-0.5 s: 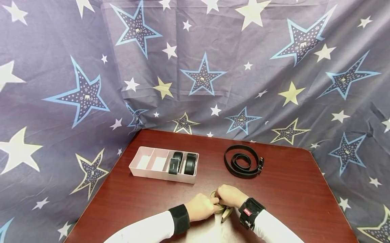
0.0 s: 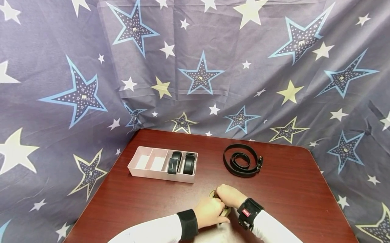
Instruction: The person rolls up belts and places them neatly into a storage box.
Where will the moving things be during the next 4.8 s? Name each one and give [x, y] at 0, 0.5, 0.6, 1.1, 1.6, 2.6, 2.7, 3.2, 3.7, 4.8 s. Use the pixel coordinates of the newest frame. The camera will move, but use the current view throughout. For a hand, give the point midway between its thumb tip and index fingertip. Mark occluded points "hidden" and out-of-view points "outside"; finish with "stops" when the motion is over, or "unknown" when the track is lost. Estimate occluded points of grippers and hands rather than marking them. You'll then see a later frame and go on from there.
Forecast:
tan canvas belt: [219, 203] [214, 197] [219, 195] [229, 204] [212, 214] [216, 217] [216, 217] [218, 214] [210, 206] [215, 203]
left hand: [216, 215] [213, 221] [208, 227] [189, 204] [211, 189] [211, 203] [213, 204] [210, 200] [200, 200] [206, 196]

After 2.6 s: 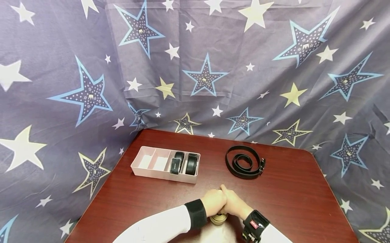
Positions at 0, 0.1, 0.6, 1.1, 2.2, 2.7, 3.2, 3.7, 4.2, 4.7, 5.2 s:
tan canvas belt: [218, 218] [218, 218] [220, 214] [212, 207] [217, 204] [217, 203] [217, 205] [219, 204] [215, 206] [171, 145] [163, 157]
left hand: [214, 203] [215, 204] [213, 200] [202, 201] [208, 197] [204, 210] [205, 207] [204, 207] [201, 210] [167, 148] [157, 159]
right hand: [211, 201] [211, 202] [216, 196] [234, 190] [204, 219] [209, 210] [212, 212] [229, 198] [239, 196] [235, 196] [234, 196]

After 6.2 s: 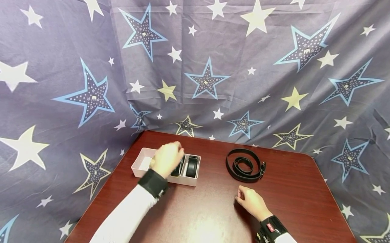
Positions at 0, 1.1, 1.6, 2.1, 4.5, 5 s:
black leather belt with metal buckle: [245, 165] [244, 165] [241, 173] hidden [218, 208] [220, 208]
left hand: [174, 150] [191, 203] [190, 203] [194, 194] unknown
right hand: [230, 196] [231, 170] [226, 182] unknown

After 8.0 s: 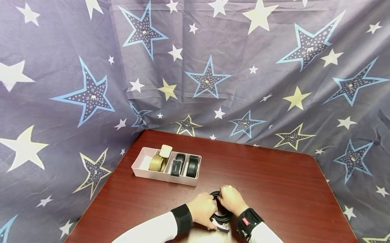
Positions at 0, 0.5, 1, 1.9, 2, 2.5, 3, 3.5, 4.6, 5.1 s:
black leather belt with metal buckle: [221, 209] [219, 207] [218, 206] [215, 200] [215, 200] [218, 210] [218, 211] [216, 211] [224, 205] [222, 205]
left hand: [205, 220] [206, 219] [207, 194] [205, 189] [204, 189] [204, 201] [205, 202] unknown
right hand: [213, 196] [213, 203] [210, 222] unknown

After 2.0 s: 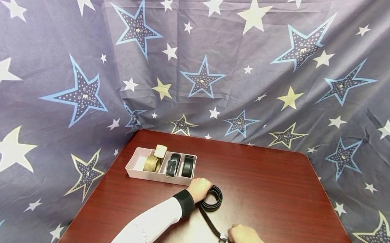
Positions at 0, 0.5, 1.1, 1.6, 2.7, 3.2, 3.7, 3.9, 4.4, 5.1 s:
black leather belt with metal buckle: [210, 200] [214, 209] [213, 211] [211, 211] [219, 204] stops
left hand: [200, 189] [200, 201] [201, 201] unknown
right hand: [229, 240] [239, 203] [206, 193] [208, 200] [214, 195] [214, 195] [214, 194] [215, 195] [217, 208] [214, 210]

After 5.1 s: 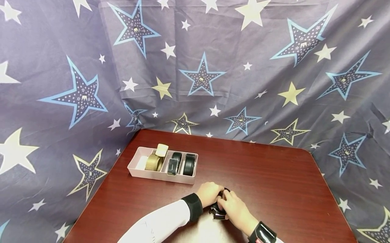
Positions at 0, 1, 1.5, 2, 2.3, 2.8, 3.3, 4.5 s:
black leather belt with metal buckle: [220, 204] [222, 199] [213, 185] [210, 184] [212, 198] [217, 210] stops
left hand: [214, 194] [214, 190] [204, 178] [202, 178] [202, 189] [206, 202] [207, 207] [202, 189]
right hand: [216, 208] [208, 215] unknown

